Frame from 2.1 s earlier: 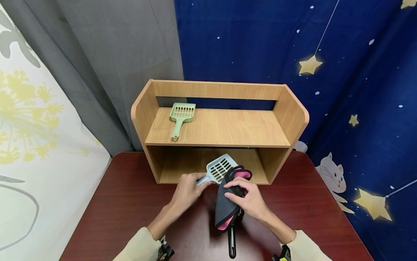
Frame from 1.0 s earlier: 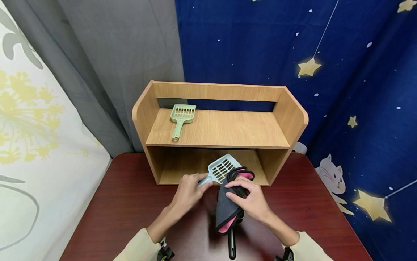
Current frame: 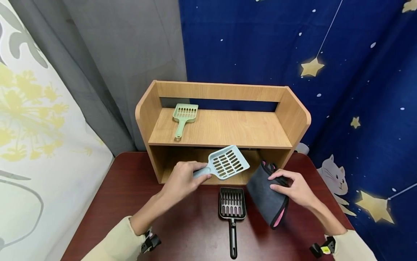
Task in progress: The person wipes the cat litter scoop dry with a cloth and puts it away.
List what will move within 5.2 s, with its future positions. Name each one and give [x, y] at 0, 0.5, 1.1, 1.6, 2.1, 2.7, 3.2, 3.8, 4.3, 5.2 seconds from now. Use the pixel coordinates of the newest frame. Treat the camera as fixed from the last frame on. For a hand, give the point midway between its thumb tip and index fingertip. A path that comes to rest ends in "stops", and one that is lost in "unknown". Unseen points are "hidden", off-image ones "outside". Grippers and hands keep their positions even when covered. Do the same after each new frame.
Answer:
light blue litter scoop: [225, 163] [223, 134] [223, 118] [221, 116] [226, 117] stops
gray and pink cloth: [267, 195] [274, 199] [273, 201] stops
left hand: [206, 171] [206, 144] [211, 127] [211, 127] [222, 131] [224, 124] [220, 140] [217, 181] [219, 204] [228, 213]
right hand: [267, 184] [274, 189] [272, 191] [272, 191] [270, 191] [272, 191] stops

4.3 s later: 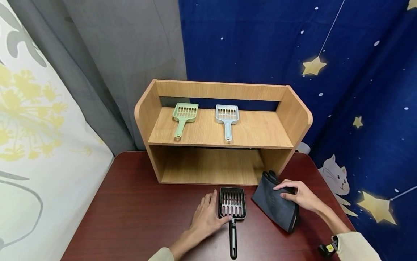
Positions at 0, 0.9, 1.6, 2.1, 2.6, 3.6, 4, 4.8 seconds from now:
black litter scoop: [233, 209] [235, 210] [238, 211] [239, 214] [232, 207] [228, 196] stops
gray and pink cloth: [275, 202] [275, 203] [276, 203] [276, 203] [276, 202] [247, 199] [244, 196] [243, 193]
left hand: [219, 204] [228, 213] [220, 216] [220, 218] [213, 210] [220, 199] stops

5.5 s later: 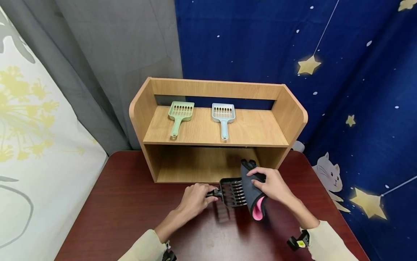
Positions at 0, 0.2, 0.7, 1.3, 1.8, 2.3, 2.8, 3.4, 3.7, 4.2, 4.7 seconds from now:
black litter scoop: [231, 193] [231, 191] [232, 198] [238, 201] [232, 199] [236, 200] [225, 193] [231, 187] [239, 187] [226, 186] [238, 186]
gray and pink cloth: [254, 189] [258, 188] [248, 179] [232, 177] [241, 179] [233, 176] [258, 187] [255, 185] [243, 183] [256, 184] [244, 182]
left hand: [214, 197] [211, 196] [212, 199] [217, 201] [213, 200] [216, 199] [205, 193] [211, 189] [218, 190] [206, 188] [218, 189]
right hand: [247, 179] [254, 177] [249, 175] [236, 178] [242, 178] [238, 176] [257, 177] [255, 172] [249, 172] [261, 170] [248, 171]

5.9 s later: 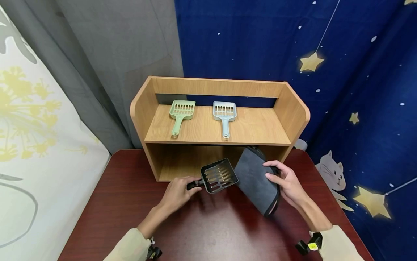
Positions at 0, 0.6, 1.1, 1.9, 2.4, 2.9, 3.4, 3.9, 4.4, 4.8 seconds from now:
black litter scoop: [216, 177] [218, 172] [216, 168] [220, 165] [218, 172] [213, 168] [206, 162] [201, 159] [199, 158] [198, 157]
gray and pink cloth: [257, 181] [242, 179] [234, 187] [228, 201] [245, 186] [260, 188] [265, 205] [267, 212] [270, 209] [270, 207]
left hand: [197, 184] [204, 182] [205, 181] [208, 183] [204, 185] [199, 181] [193, 176] [192, 172] stops
right hand: [261, 171] [235, 179] [229, 182] [222, 194] [245, 176] [261, 178] [265, 194] stops

